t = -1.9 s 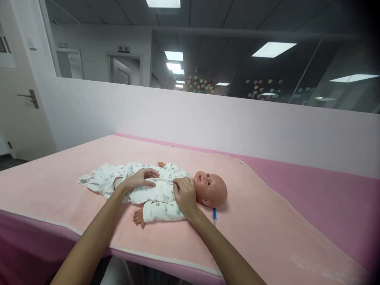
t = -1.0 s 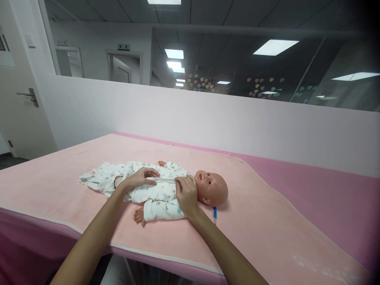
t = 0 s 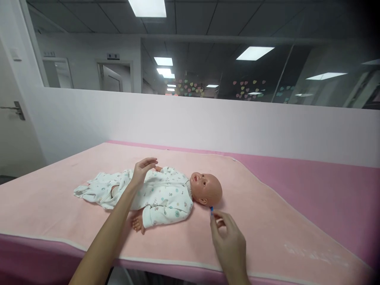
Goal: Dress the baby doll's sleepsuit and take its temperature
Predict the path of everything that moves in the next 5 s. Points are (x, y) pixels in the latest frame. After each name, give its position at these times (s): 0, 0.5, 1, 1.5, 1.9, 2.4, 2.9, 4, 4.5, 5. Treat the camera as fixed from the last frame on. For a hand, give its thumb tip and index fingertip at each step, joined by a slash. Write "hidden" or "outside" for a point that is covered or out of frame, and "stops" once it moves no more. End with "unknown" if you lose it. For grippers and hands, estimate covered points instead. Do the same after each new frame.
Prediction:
thermometer with blue end: (212, 212) (213, 224) (198, 193) (178, 174) hidden hidden hidden hidden hidden hidden
left hand: (155, 164)/(157, 159) (179, 189)/(180, 183) (175, 173)/(178, 179) (176, 173)/(180, 177) (176, 175)/(177, 182) (173, 171)/(175, 173) (178, 182)/(180, 180) (167, 168)/(166, 175) (168, 173)/(166, 179) (168, 172)/(165, 175)
right hand: (214, 216)/(213, 215) (214, 235)/(217, 242) (226, 197)/(226, 198) (184, 175)/(182, 176) (175, 173)/(178, 169) (178, 175)/(180, 171) (175, 170)/(178, 165) (161, 172)/(164, 167) (208, 159)/(206, 162) (211, 173)/(205, 178)

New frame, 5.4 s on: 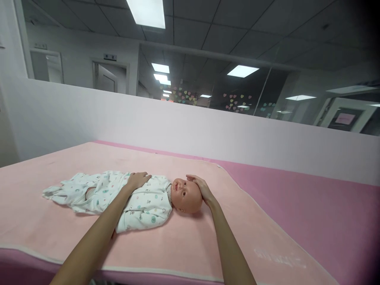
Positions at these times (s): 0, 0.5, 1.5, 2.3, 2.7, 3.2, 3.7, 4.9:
left hand: (151, 174)/(149, 178) (151, 174)/(150, 177) (151, 174)/(150, 177) (151, 173)/(150, 177) (151, 173)/(150, 177) (151, 175)/(150, 176) (156, 177)/(158, 173) (156, 175)/(161, 174)
right hand: (193, 180)/(187, 176) (189, 178)/(185, 182) (190, 181)/(184, 177) (189, 182)/(183, 180) (189, 181)/(184, 177) (188, 181)/(183, 179) (192, 178)/(187, 177) (161, 179)/(158, 183)

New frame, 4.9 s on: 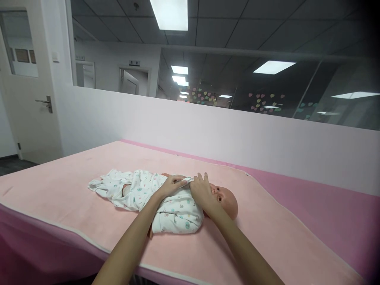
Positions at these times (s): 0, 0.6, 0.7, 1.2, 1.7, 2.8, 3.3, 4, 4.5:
thermometer with blue end: hidden (204, 183) (205, 185) (211, 187) (233, 248) (230, 238) stops
left hand: (188, 181)/(191, 180) (191, 181)/(191, 186) (191, 182)/(191, 184) (185, 173)/(190, 177) (197, 194)/(199, 194) (193, 187)/(195, 187) (193, 191)/(198, 192) (194, 191)/(198, 191) (193, 193)/(197, 189)
right hand: (191, 185)/(187, 189) (221, 180)/(215, 189) (222, 181)/(213, 189) (227, 188)/(220, 195) (241, 263)/(242, 271) (196, 200)/(191, 189) (194, 194)/(192, 191) (194, 195)/(191, 188) (194, 196)/(191, 188)

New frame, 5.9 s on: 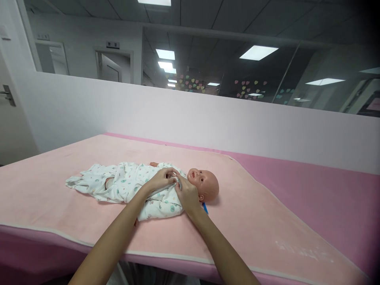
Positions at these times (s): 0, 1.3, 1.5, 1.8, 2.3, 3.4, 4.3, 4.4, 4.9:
left hand: (176, 180)/(180, 175) (176, 179)/(178, 180) (177, 182)/(178, 181) (179, 183)/(178, 180) (179, 183)/(177, 182) (180, 182)/(177, 181) (166, 175)/(169, 177) stops
right hand: (179, 182)/(175, 175) (183, 182)/(176, 178) (183, 182)/(176, 177) (183, 182)/(177, 178) (183, 181)/(180, 181) (183, 181)/(178, 177) (173, 185)/(166, 181) (170, 184)/(165, 181) (168, 186)/(166, 181)

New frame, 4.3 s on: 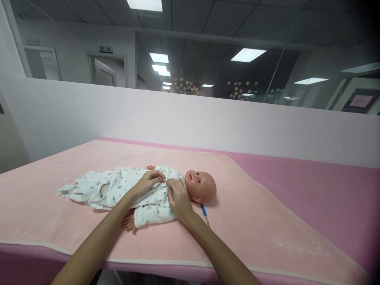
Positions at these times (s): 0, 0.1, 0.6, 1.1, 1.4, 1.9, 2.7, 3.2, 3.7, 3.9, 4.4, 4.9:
left hand: (163, 179)/(166, 181) (162, 180)/(165, 181) (163, 182)/(164, 180) (160, 180)/(161, 178) (162, 180)/(163, 179) (162, 187)/(164, 182) (162, 185)/(163, 181) (162, 186)/(162, 180) (162, 181)/(162, 180) (162, 181)/(162, 180) (146, 187)/(149, 183) (146, 184)/(148, 179)
right hand: (170, 189)/(163, 185) (167, 188)/(162, 185) (166, 190)/(163, 185) (165, 185)/(164, 186) (165, 184)/(164, 185) (167, 183)/(164, 184) (167, 183)/(164, 184) (166, 183)/(164, 183) (162, 186)/(163, 183) (163, 185)/(163, 183) (166, 183)/(162, 182) (149, 186)/(147, 185)

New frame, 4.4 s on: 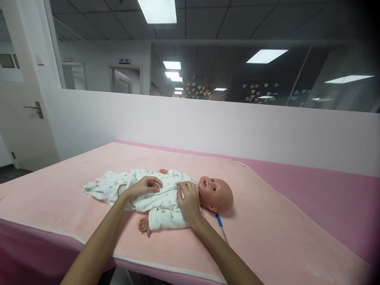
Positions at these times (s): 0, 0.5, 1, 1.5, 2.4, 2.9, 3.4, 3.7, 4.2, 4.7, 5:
right hand: (180, 189)/(176, 187) (163, 190)/(160, 189) (165, 187)/(161, 187) (164, 187)/(163, 187) (165, 187)/(164, 189) (164, 187)/(164, 189) (163, 191)/(161, 188) stops

